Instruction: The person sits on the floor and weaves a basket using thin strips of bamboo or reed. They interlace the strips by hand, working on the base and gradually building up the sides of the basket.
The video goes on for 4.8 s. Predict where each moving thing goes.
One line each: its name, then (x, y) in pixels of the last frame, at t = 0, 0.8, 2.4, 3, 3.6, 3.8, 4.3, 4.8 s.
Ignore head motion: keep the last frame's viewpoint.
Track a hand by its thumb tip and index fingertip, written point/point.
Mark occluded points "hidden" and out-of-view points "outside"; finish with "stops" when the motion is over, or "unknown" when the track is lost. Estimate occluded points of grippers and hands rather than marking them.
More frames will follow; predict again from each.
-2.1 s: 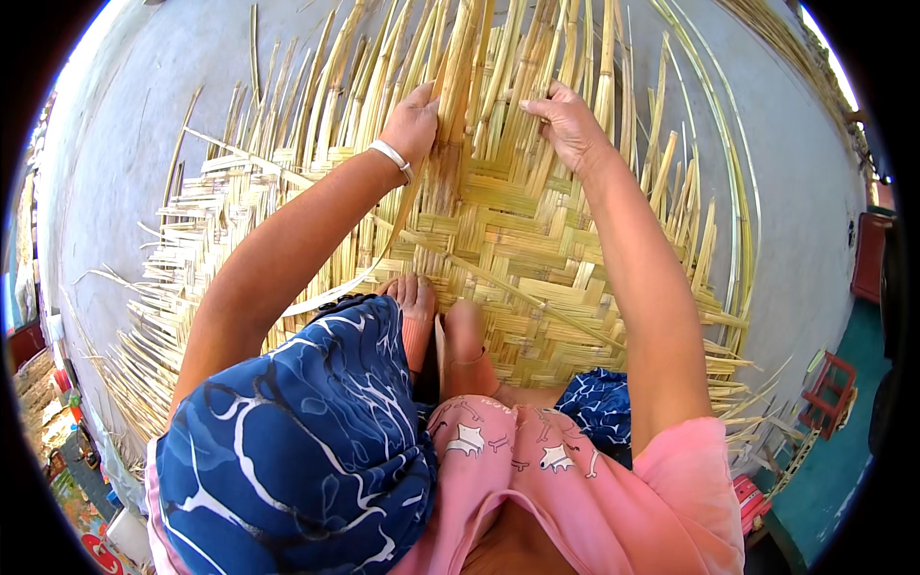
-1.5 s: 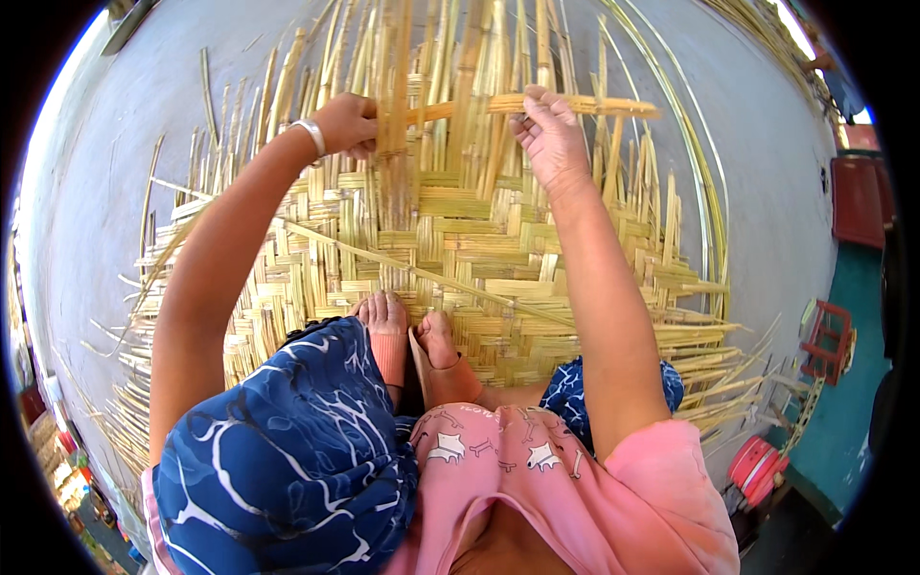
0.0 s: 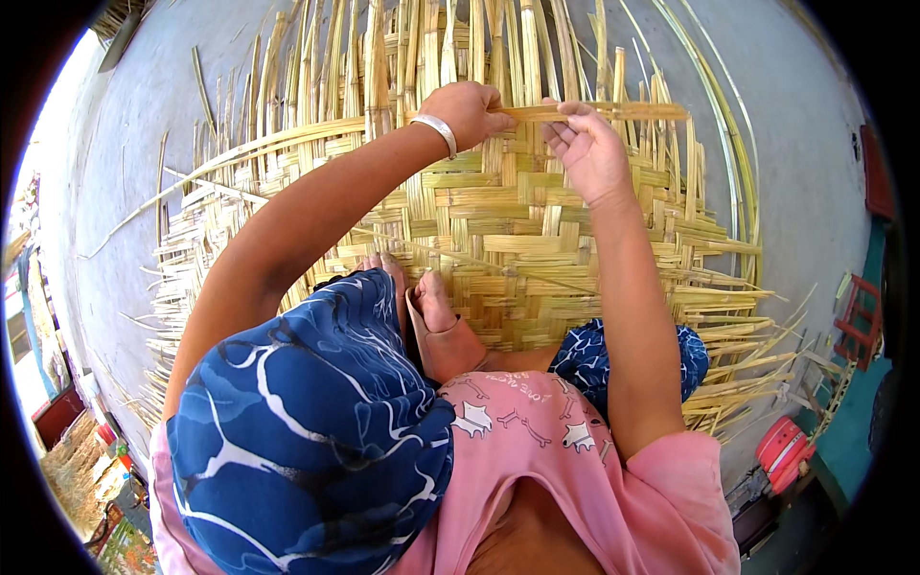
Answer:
long flat golden reed strip: (395, 122) (363, 125) (381, 121) (380, 125) (413, 118) stops
left hand: (513, 125)/(490, 118) (483, 94)/(470, 105) (460, 134)/(466, 106) (476, 132)/(457, 93) (515, 119)/(522, 86) (561, 128)/(549, 110) (562, 104)/(539, 107) (561, 102)/(540, 107)
right hand: (573, 118)/(566, 107) (496, 49)/(509, 43) (567, 116)/(563, 109) (593, 129)/(593, 116) (665, 129)/(649, 129) (666, 118)/(653, 126) (598, 87)/(600, 96) (590, 89)/(595, 94)

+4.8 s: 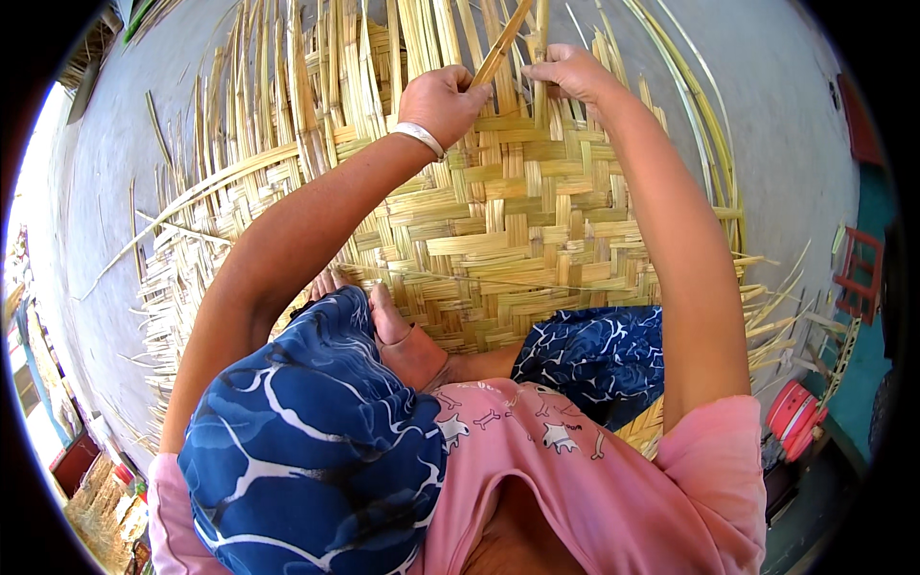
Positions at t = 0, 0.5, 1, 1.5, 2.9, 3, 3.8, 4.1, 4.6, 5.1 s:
long flat golden reed strip: (342, 134) (341, 137) (333, 139) (333, 140) (323, 140) (323, 138) (323, 138) (324, 139) (324, 139) (319, 120)
left hand: (490, 88)/(470, 97) (486, 86)/(469, 97) (498, 99)/(484, 102) (497, 102)/(483, 99) (590, 112)/(562, 109) (590, 108)/(564, 106) (573, 101)/(560, 102) (520, 79)/(518, 71) (240, 188)/(243, 186) (190, 176)/(197, 179)
right hand: (525, 69)/(533, 73) (516, 81)/(526, 82) (521, 78)/(521, 76) (564, 77)/(562, 73) (621, 65)/(613, 73) (608, 54)/(597, 61) (600, 67)/(597, 67) (587, 86)/(589, 76) (584, 109)/(614, 77) (606, 90)/(634, 66)

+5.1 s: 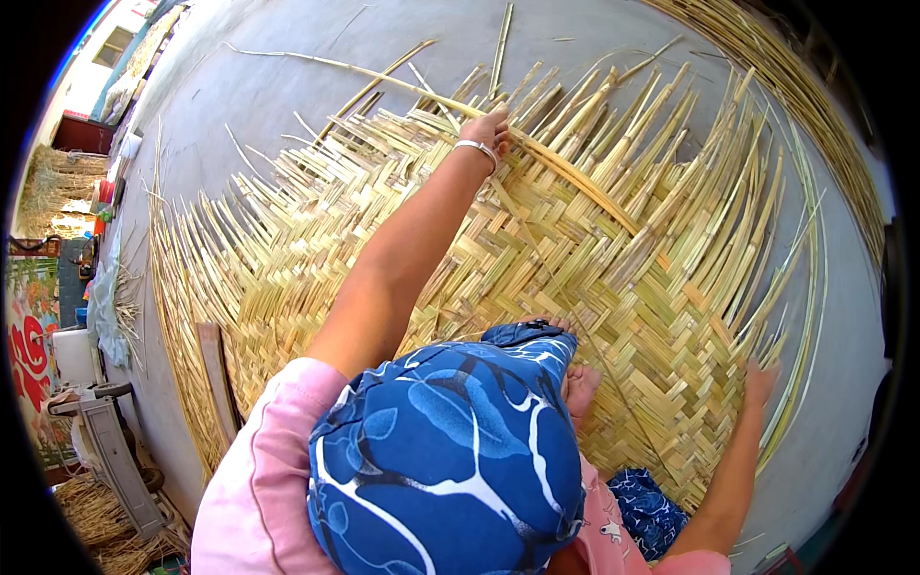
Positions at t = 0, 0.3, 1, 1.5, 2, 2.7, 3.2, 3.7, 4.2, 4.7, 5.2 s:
long flat golden reed strip: (575, 175) (573, 173) (543, 118) (609, 89) (634, 239) (613, 210) (613, 210) (613, 210) (613, 210) (610, 205) (606, 200)
thin tapered pale reed strip: hidden hidden hidden hidden hidden hidden (786, 439) (719, 290) (743, 286) (668, 339) (672, 372)
left hand: (502, 112)/(500, 119) (485, 104)/(481, 108) (396, 22)/(416, 19) (632, 68)/(640, 81) (686, 295)/(669, 290) (505, 127)/(479, 89) (511, 260)/(511, 253) (525, 290)/(516, 276) (530, 135)/(537, 148) (523, 134)/(534, 144) (551, 122)/(568, 131)
right hand: (753, 358)/(777, 356) (738, 297)/(761, 284) (679, 310)/(695, 293) (743, 209)/(707, 180) (824, 351)/(789, 282) unknown

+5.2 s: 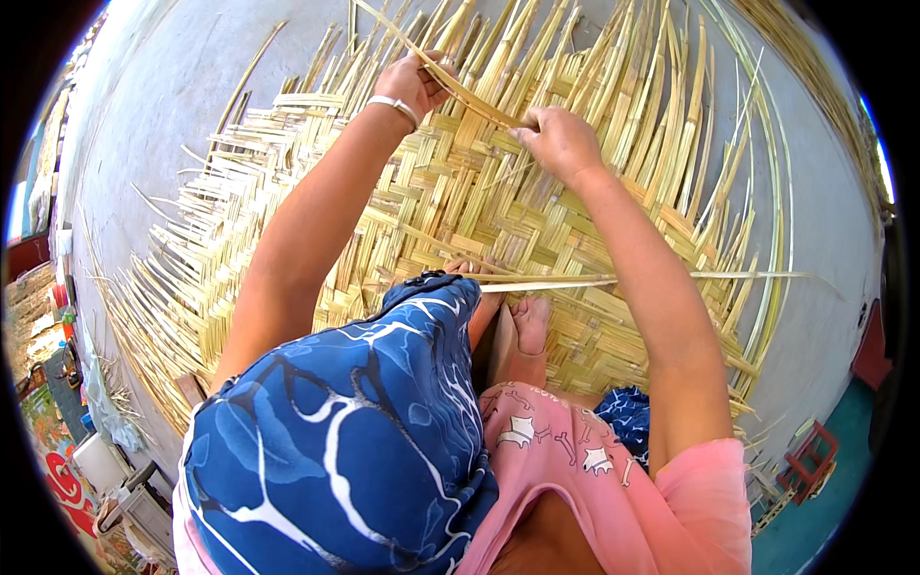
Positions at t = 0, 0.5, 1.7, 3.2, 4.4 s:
long flat golden reed strip: (496, 116) (533, 103) (522, 116) (432, 105) (478, 82)
left hand: (417, 54)/(440, 57) (513, 31)/(510, 49) (499, 51)/(511, 57) (386, 97)/(389, 90) (469, 86)/(453, 77)
right hand: (518, 134)/(530, 135) (536, 122)/(544, 121) (524, 131)/(528, 118) (477, 105)/(485, 102) (476, 95)/(489, 91)

